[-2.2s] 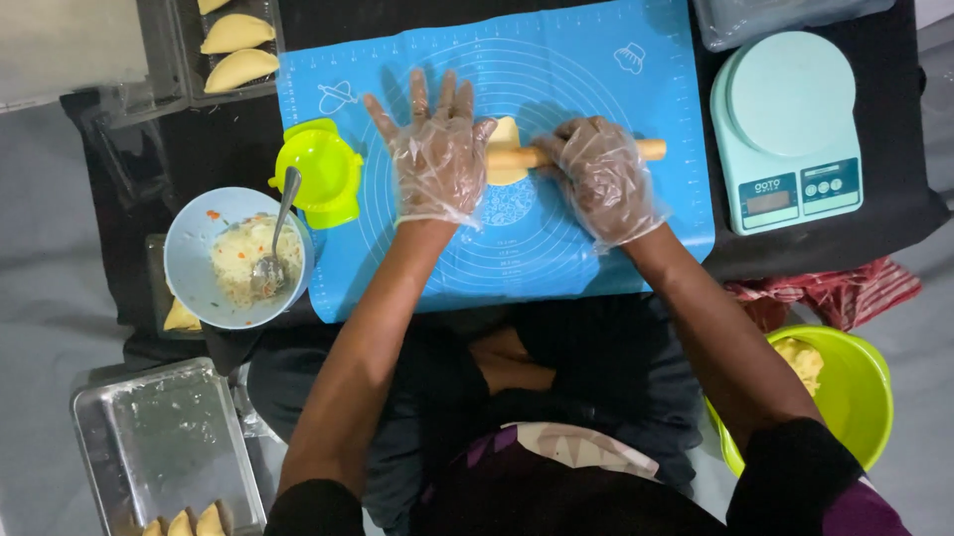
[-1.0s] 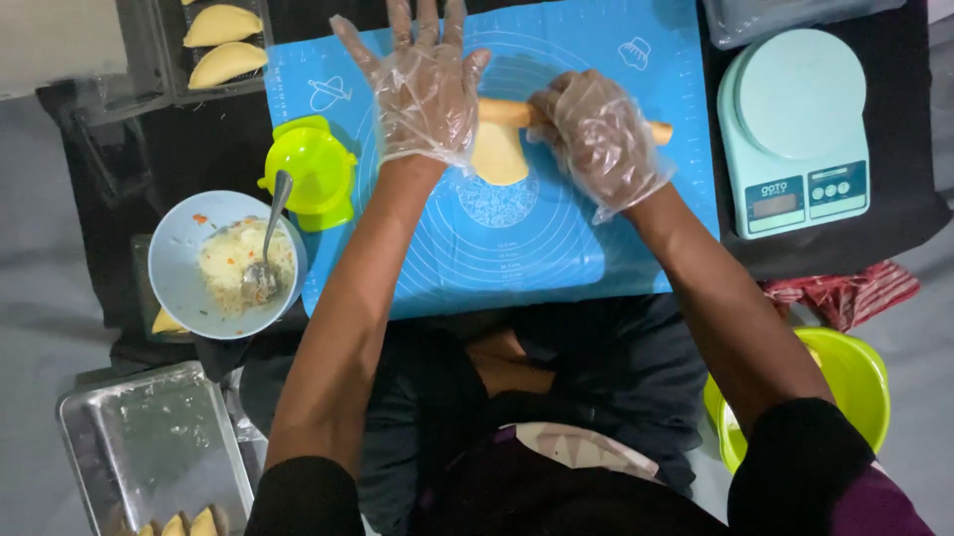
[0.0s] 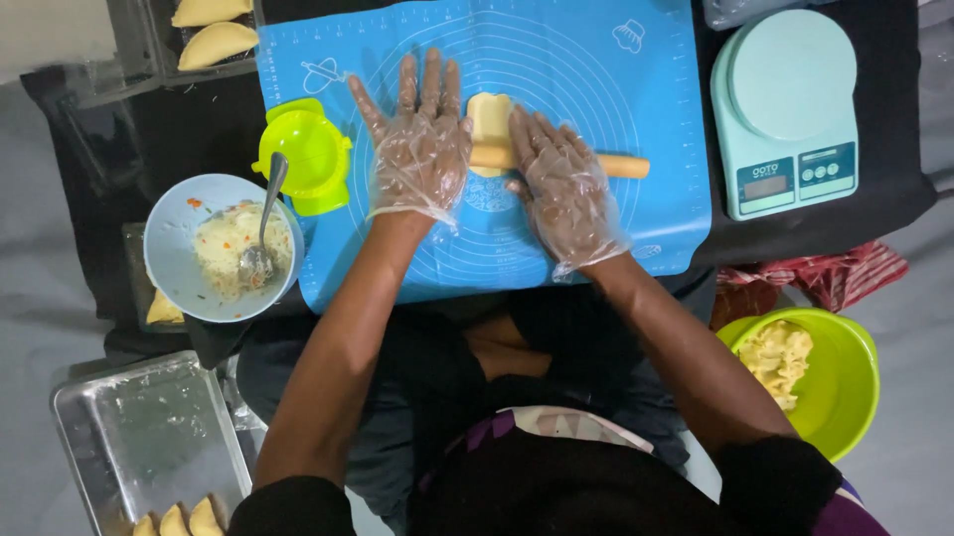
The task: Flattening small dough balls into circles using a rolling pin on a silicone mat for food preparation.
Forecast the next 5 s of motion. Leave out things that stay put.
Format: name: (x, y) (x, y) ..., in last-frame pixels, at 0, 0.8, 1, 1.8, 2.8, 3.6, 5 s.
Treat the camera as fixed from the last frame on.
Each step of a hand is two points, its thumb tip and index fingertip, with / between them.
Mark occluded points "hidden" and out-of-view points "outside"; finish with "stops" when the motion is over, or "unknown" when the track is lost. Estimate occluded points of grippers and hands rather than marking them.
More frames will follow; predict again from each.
wooden rolling pin: (532, 159) (521, 193) (533, 209) (536, 167) (525, 199) (533, 211) (532, 209)
left hand: (468, 120)/(451, 62) (461, 182)/(437, 126) (467, 193)/(449, 141) (484, 154)/(466, 92) (461, 205)/(461, 148) (466, 218)/(458, 177) (468, 235)/(472, 180)
right hand: (503, 182)/(511, 116) (504, 228)/(492, 183) (521, 200)/(535, 184) (526, 176)/(530, 170) (534, 220)/(513, 189) (539, 216)/(527, 189) (566, 223)/(560, 196)

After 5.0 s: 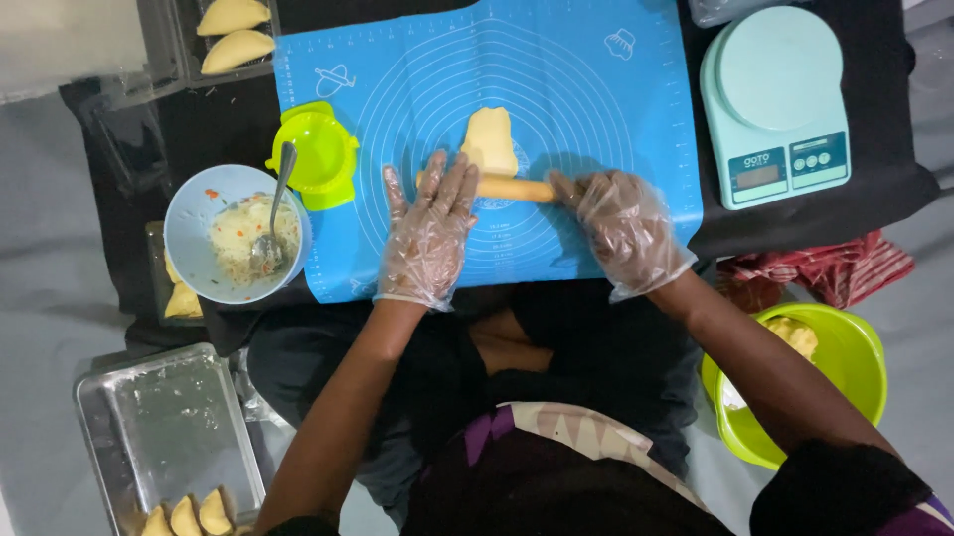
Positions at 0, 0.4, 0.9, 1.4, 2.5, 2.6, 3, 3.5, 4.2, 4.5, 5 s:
wooden rolling pin: (532, 191) (511, 221) (521, 229) (545, 226) (541, 218) (545, 221) (560, 237) (497, 226) (455, 209) (436, 245) (630, 125)
left hand: (472, 219)/(475, 165) (495, 117)/(480, 57) (553, 105)/(544, 46) (619, 115)/(608, 40) (597, 87)/(575, 16) (613, 94)/(591, 21) (633, 143)/(619, 67) (554, 98)/(511, 37) (482, 101)/(448, 49) (413, 103)/(382, 58) (440, 156)/(478, 142)
right hand: (564, 202)/(558, 176) (525, 277)/(521, 252) (516, 277)/(510, 260) (537, 278)/(520, 276) (539, 269)/(523, 270) (543, 273)/(535, 280) (556, 289)/(538, 289) (483, 276)/(475, 273) (430, 276)/(432, 286) (442, 308)/(452, 305) (641, 184)/(666, 185)

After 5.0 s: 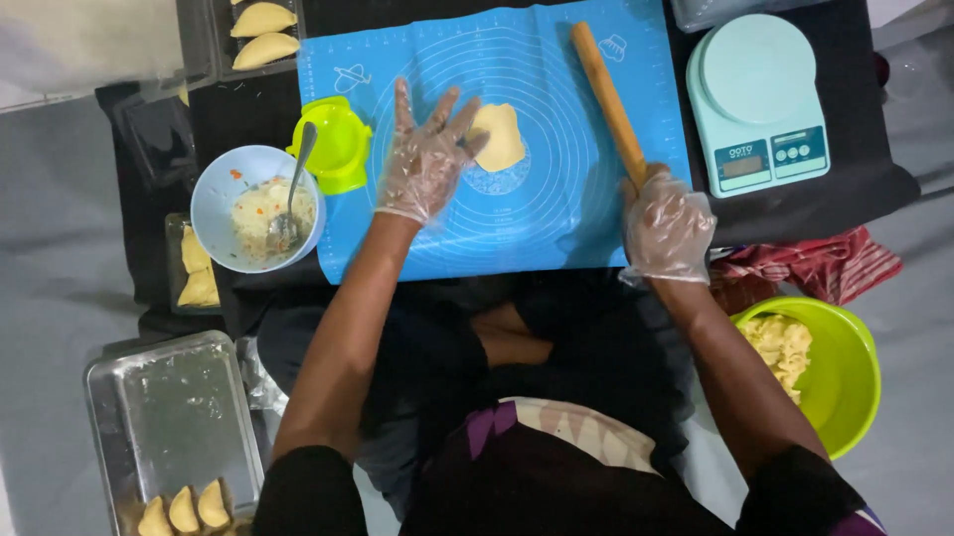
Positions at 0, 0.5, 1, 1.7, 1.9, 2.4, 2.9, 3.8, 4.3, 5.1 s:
wooden rolling pin: (617, 119) (605, 114) (605, 114) (556, 158) (530, 193) (540, 204) (536, 202) (540, 213) (534, 219) (502, 214)
flattened dough piece: (496, 137) (494, 137) (509, 144) (526, 118) stops
left hand: (446, 152)/(481, 141) (462, 146)/(480, 144) (503, 138)/(500, 129) (507, 77)/(504, 47) (532, 80)/(524, 41) (572, 89)/(559, 32) (568, 70)/outside (595, 95)/(564, 33) (571, 101)/(536, 46) (498, 92)/(472, 51)
right hand: (629, 174)/(652, 174) (490, 182)/(497, 144) (527, 137)/(522, 132) (557, 205)/(564, 204) (529, 225)/(530, 222) (536, 241)/(532, 256) (530, 252)/(522, 261) (536, 261)/(532, 274) (529, 265)/(526, 276) (497, 284)/(503, 280)

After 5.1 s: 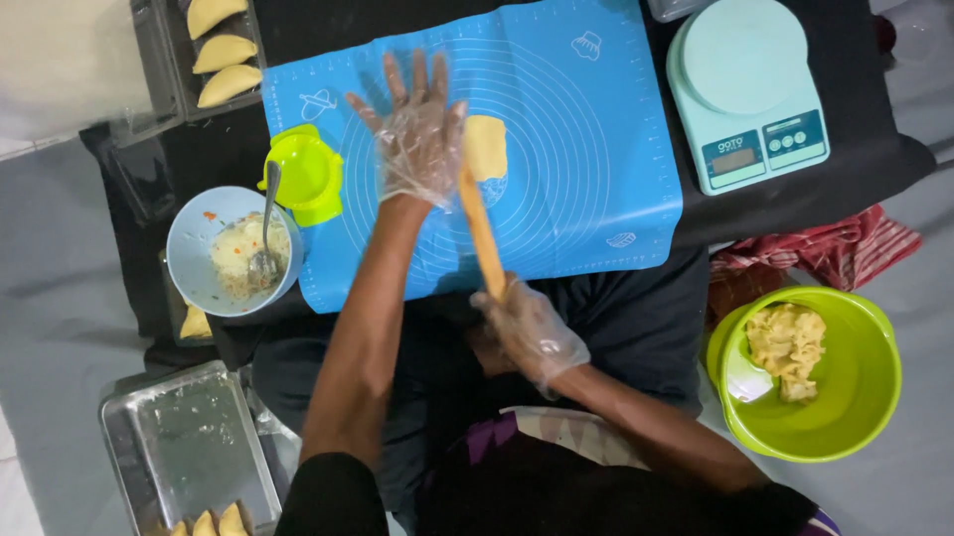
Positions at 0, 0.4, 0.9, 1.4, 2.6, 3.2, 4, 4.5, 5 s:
wooden rolling pin: (480, 229) (481, 237) (468, 232) (481, 236) (540, 135) (536, 155) (532, 169) (533, 182) (546, 151)
left hand: (465, 101)/(438, 56) (516, 121)/(477, 70) (442, 104)/(414, 64) (504, 120)/(465, 71) (468, 107)/(451, 51) (462, 130)/(439, 80) (455, 152)/(432, 105) (461, 174)/(433, 126) (475, 96)/(434, 43)
right hand: (480, 302)/(488, 296) (476, 304)/(480, 294) (473, 307)/(482, 294) (473, 305)/(473, 300) (527, 139)/(518, 117) (521, 160)/(507, 139) (522, 180)/(505, 160) (517, 202)/(506, 174) (535, 156)/(522, 137)

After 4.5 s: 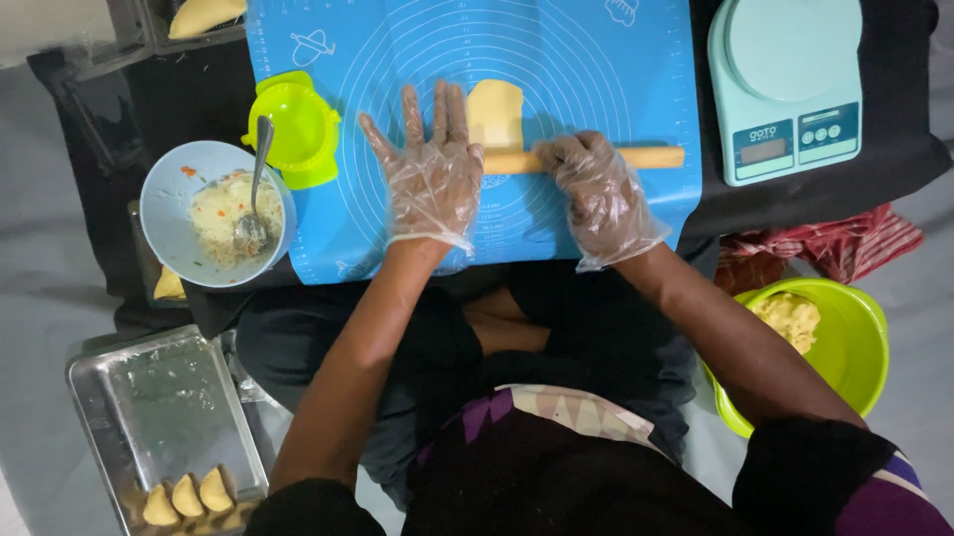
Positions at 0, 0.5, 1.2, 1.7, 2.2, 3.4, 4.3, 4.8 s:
wooden rolling pin: (560, 159) (578, 126) (571, 142) (565, 172) (581, 111) (569, 121) (562, 49) (581, 79)
left hand: (478, 146)/(449, 88) (500, 56)/outside (478, 115)/(457, 59) (482, 163)/(456, 102) (507, 62)/(463, 6) (489, 97)/(447, 39) outside outside
right hand: (546, 183)/(533, 149) (567, 131)/(554, 108) (542, 145)/(530, 121) (536, 166)/(522, 143) (559, 115)/(545, 93) (543, 115)/(532, 81) (546, 42)/(525, 3) (562, 68)/(560, 67)

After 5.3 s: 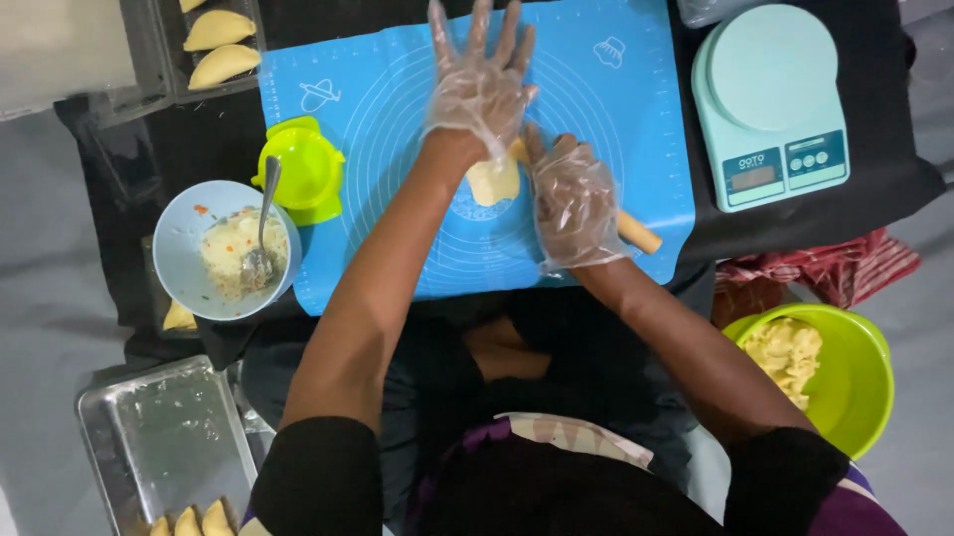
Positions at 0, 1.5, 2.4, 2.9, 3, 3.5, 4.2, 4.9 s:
wooden rolling pin: (562, 179) (540, 185) (496, 207) (474, 213) (480, 214) (514, 214) (487, 228) (524, 239)
left hand: (532, 83)/(525, 27) (465, 109)/(455, 67) (445, 116)/(432, 76) (429, 115)/(417, 74) (430, 110)/(417, 68) (542, 105)/(495, 60) (485, 117)/(443, 45) (605, 160)/(594, 85)
right hand: (514, 162)/(525, 151) (500, 172)/(496, 159) (481, 191)/(488, 201) (469, 205)/(482, 209) (482, 227)/(476, 186) (489, 231)/(499, 206) (491, 300)/(504, 243) (522, 285)/(509, 288)

